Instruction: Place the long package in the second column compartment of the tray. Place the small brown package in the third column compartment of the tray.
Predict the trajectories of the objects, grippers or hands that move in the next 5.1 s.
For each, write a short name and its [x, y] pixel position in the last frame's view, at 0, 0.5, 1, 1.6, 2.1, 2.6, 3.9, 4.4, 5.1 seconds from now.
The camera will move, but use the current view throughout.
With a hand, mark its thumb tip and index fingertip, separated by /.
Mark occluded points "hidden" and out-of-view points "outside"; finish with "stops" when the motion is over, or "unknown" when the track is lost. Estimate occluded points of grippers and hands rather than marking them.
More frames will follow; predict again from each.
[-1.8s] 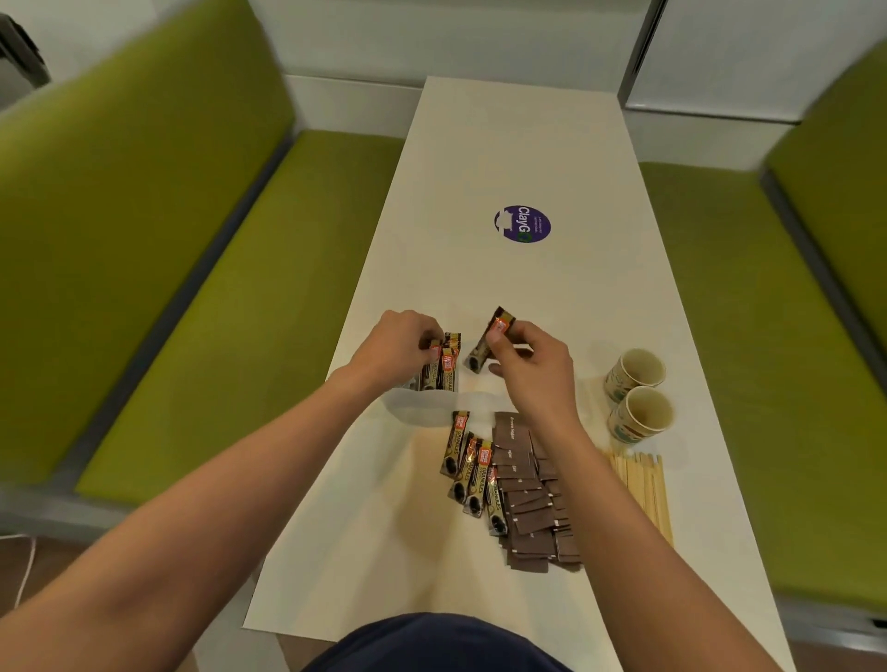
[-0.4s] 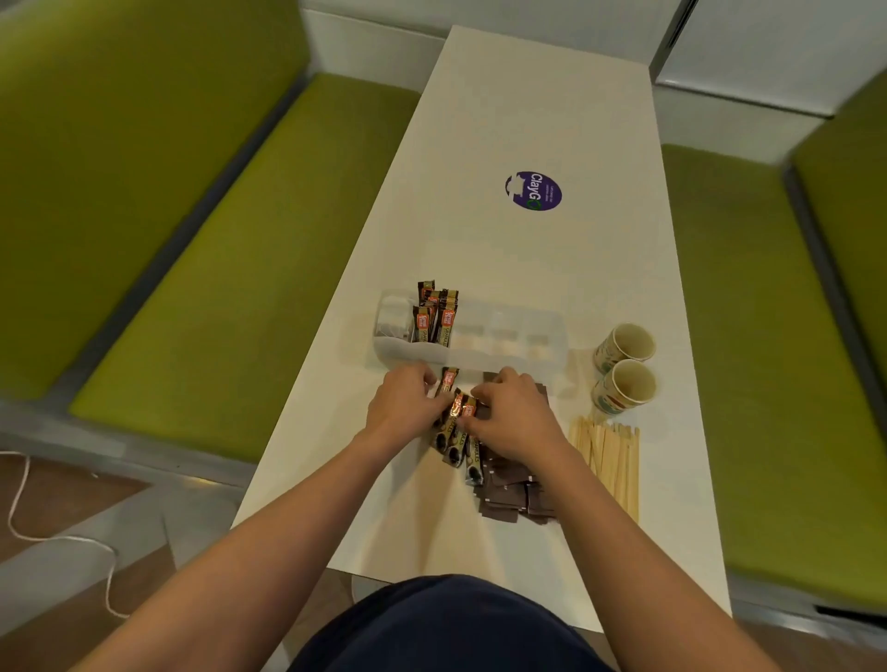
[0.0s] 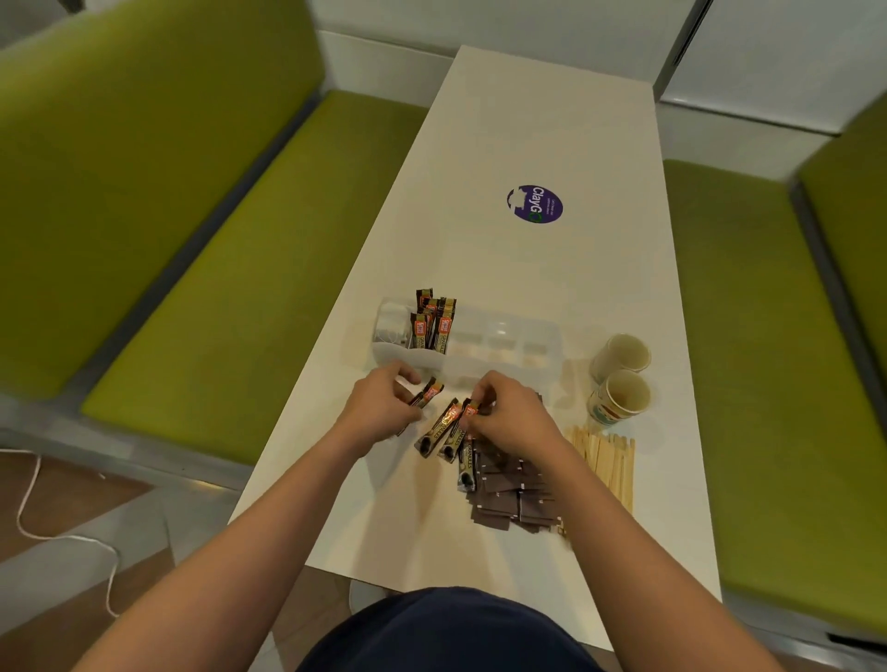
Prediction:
long black-and-gold sachet: [424, 394] [417, 310] [421, 318] [418, 328] [423, 332] [423, 332] hidden hidden hidden
long black-and-gold sachet: [439, 428] [439, 428] [439, 428] [439, 428] [439, 428] [422, 412] [420, 320] [423, 329] [417, 337]
long black-and-gold sachet: [459, 431] [471, 347] [451, 316] [433, 326] hidden hidden hidden hidden hidden
long black-and-gold sachet: [467, 464] [467, 464] [467, 464] [467, 464] [467, 464] [465, 458] [444, 324] [441, 333] [441, 339]
left hand: [418, 413]/[417, 388] [422, 324]/[414, 298] [422, 336]/[420, 296] [407, 332]/[416, 305] [438, 404]/[437, 394] [418, 419]/[422, 420] [416, 332]/[416, 316] [421, 330]/[422, 313] [478, 415]/[494, 398]
right hand: [460, 423]/[475, 404] [488, 336]/[485, 332] [463, 299]/[458, 299] [443, 326]/[446, 322] [479, 397]/[475, 389] [455, 452]/[467, 417] [448, 317]/[447, 314] [440, 334]/[445, 321] [547, 433]/[531, 404]

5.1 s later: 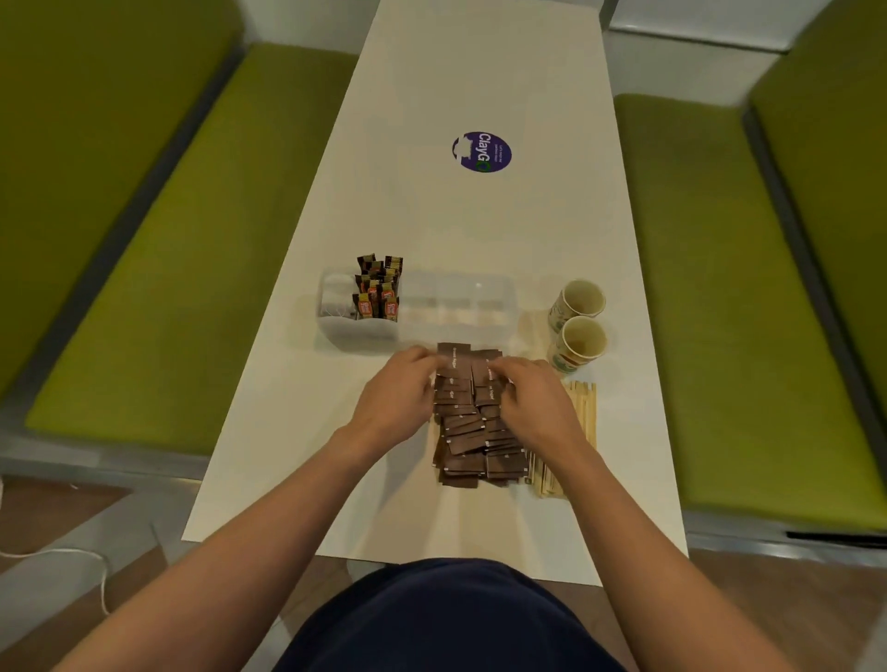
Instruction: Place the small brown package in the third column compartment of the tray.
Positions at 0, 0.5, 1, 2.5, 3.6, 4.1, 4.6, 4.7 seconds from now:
small brown packet: [453, 358] [448, 360] [427, 282] [422, 310] stops
small brown packet: [485, 364] [486, 370] [480, 375] [451, 313] stops
small brown packet: hidden hidden [448, 365] [448, 365] [458, 331] [433, 279] [427, 288] [425, 287]
small brown packet: hidden hidden hidden [485, 381] [480, 361] stops
left hand: [436, 379]/[452, 359] [438, 366]/[446, 357] [410, 269]/[416, 265] [394, 332]/[396, 321] [448, 320]/[446, 320] [422, 257]/[422, 263] [417, 261]/[413, 267] [415, 261]/[410, 267]
right hand: [508, 388]/[490, 362] [491, 383]/[490, 380] [483, 387]/[480, 377] [460, 295]/[458, 288] [487, 380]/[482, 363] [487, 385]/[484, 378] [482, 385]/[477, 368] [489, 388]/[484, 374]

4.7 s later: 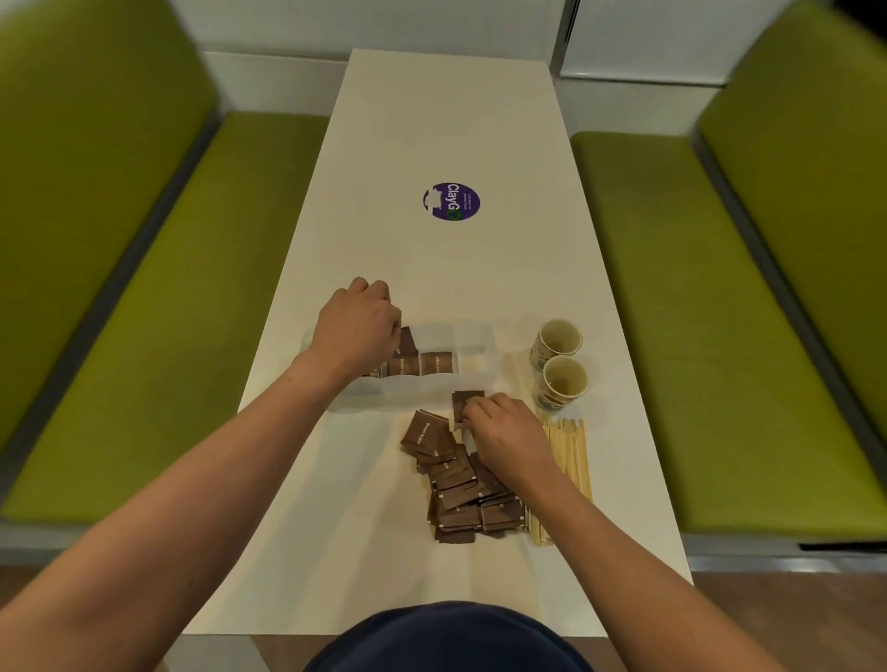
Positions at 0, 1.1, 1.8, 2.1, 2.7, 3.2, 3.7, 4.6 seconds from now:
small brown packet: [405, 342] [402, 363] [402, 363] [402, 363] [402, 363] hidden hidden hidden
small brown packet: [466, 406] [430, 360] [437, 363] [437, 363] [437, 363] [437, 363] [437, 363] hidden
small brown packet: [425, 432] [425, 432] [431, 425] [430, 426] [402, 332] [406, 356] stops
small brown packet: hidden [494, 430] [482, 436] [477, 427] [471, 427] [515, 388] [455, 328] [437, 361]
left hand: [392, 318]/[389, 323] [373, 379]/[372, 375] [419, 454]/[442, 428] [421, 430]/[431, 423] [390, 325]/[397, 318] [391, 342]/[400, 343] [394, 330]/[398, 321] [425, 424]/[424, 413]
right hand: [478, 434]/[472, 421] [441, 343]/[439, 339] [481, 451]/[481, 421] [484, 441]/[475, 427] [482, 431]/[477, 413] [511, 401]/[516, 344] [470, 317]/[466, 312] [460, 389]/[450, 381]

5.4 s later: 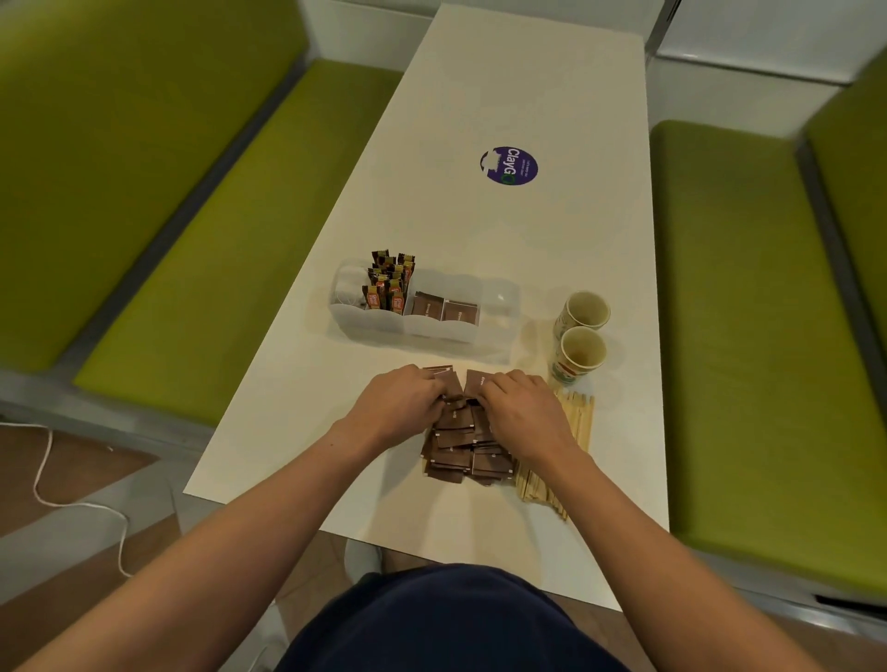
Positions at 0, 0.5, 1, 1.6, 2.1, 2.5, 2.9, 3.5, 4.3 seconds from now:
small brown packet: [442, 380] [428, 302] [437, 296] [426, 295] [426, 304] stops
small brown packet: [477, 384] [494, 358] [504, 359] [503, 329] [483, 297] [456, 310] stops
small brown packet: hidden [434, 375] [434, 375] [434, 375] [434, 375] [434, 375] [434, 375] [439, 373] [431, 289]
small brown packet: hidden hidden [502, 393] [502, 393] [502, 393] [502, 393] [502, 393] [499, 399] [501, 369]
left hand: [439, 395]/[439, 394] [428, 315]/[434, 310] [419, 278]/[418, 288] [407, 282]/[413, 288] [402, 296]/[414, 296] [405, 313]/[411, 309] [426, 359]/[429, 353] [434, 387]/[444, 378] [418, 268]/[420, 272]
right hand: [493, 409]/[493, 405] [509, 361]/[508, 361] [524, 361]/[519, 354] [525, 331]/[523, 326] [502, 293]/[499, 291] [469, 296]/[469, 296] [487, 335]/[478, 328] [524, 415]/[497, 400] [518, 376]/[513, 366]

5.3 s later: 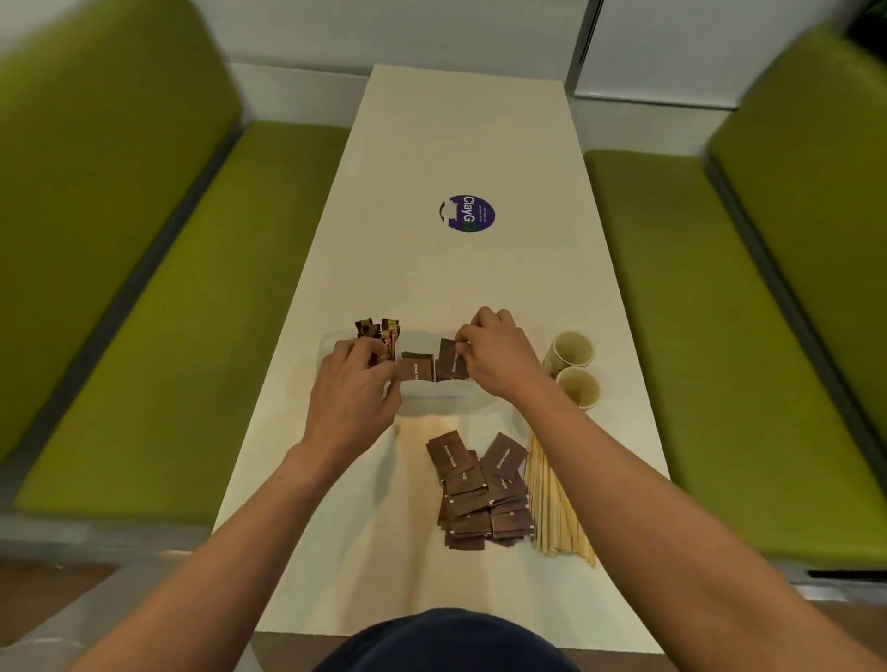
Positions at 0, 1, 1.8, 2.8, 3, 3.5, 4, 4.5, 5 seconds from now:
small brown packet: [448, 452] [453, 449] [427, 358] [418, 367] stops
small brown packet: [503, 456] [498, 466] [497, 426] [451, 353] [447, 360] [452, 367] stops
left hand: [391, 382]/[394, 374] [444, 477]/[463, 448] [415, 351]/[417, 348] [406, 366]/[405, 364] [400, 382]/[405, 374] [432, 419]/[435, 404] [476, 497]/[476, 457] [457, 475]/[467, 468] [453, 471]/[455, 469]
right hand: [461, 340]/[461, 337] [494, 482]/[492, 452] [510, 430]/[499, 412] [463, 336]/[460, 338] [460, 339]/[458, 340] [469, 359]/[461, 349] [497, 501]/[485, 450] [508, 474]/[504, 481] [501, 481]/[492, 481]

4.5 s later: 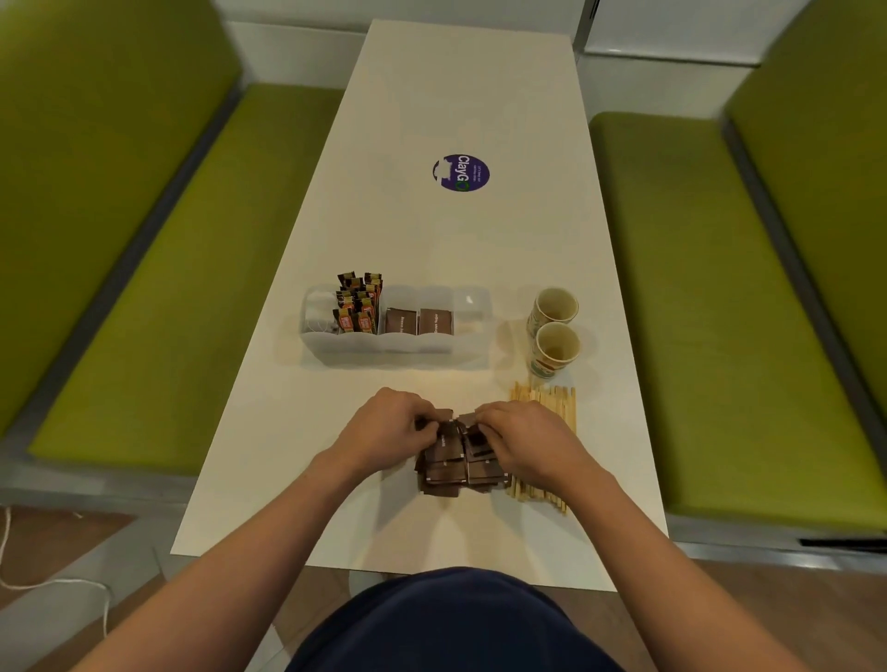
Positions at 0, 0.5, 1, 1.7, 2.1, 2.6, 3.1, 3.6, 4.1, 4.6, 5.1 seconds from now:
small brown packet: [439, 421] [431, 412] [403, 307] [400, 320] [400, 320] [400, 320] [400, 320] [400, 320] hidden hidden hidden
small brown packet: [473, 425] [472, 419] [490, 345] [437, 291] [433, 316] [434, 320] [434, 320] [434, 320] [434, 320] [434, 320] hidden
small brown packet: hidden hidden [429, 418] [429, 418] [429, 418] [429, 418] [432, 413] [423, 349] [399, 313] stops
small brown packet: hidden hidden [475, 422] [475, 422] [475, 422] [475, 422] [474, 428] [478, 431] [483, 360] [448, 287] [429, 320]
left hand: [434, 423]/[444, 418] [429, 419]/[431, 417] [401, 297]/[405, 296] [385, 310]/[384, 306] [375, 348]/[380, 338] [420, 403]/[425, 390] [424, 424]/[438, 420] [404, 346]/[408, 341] [380, 288]/[390, 295] [381, 315]/[388, 303] [392, 335]/[398, 312]
right hand: [484, 423]/[481, 431] [477, 430]/[468, 430] [510, 347]/[506, 332] [452, 275]/[448, 276] [444, 305]/[443, 296] [454, 349]/[443, 341] [480, 436]/[464, 428] [471, 445]/[470, 445] [492, 350]/[493, 352] [462, 277]/[456, 277] [434, 304]/[433, 305]

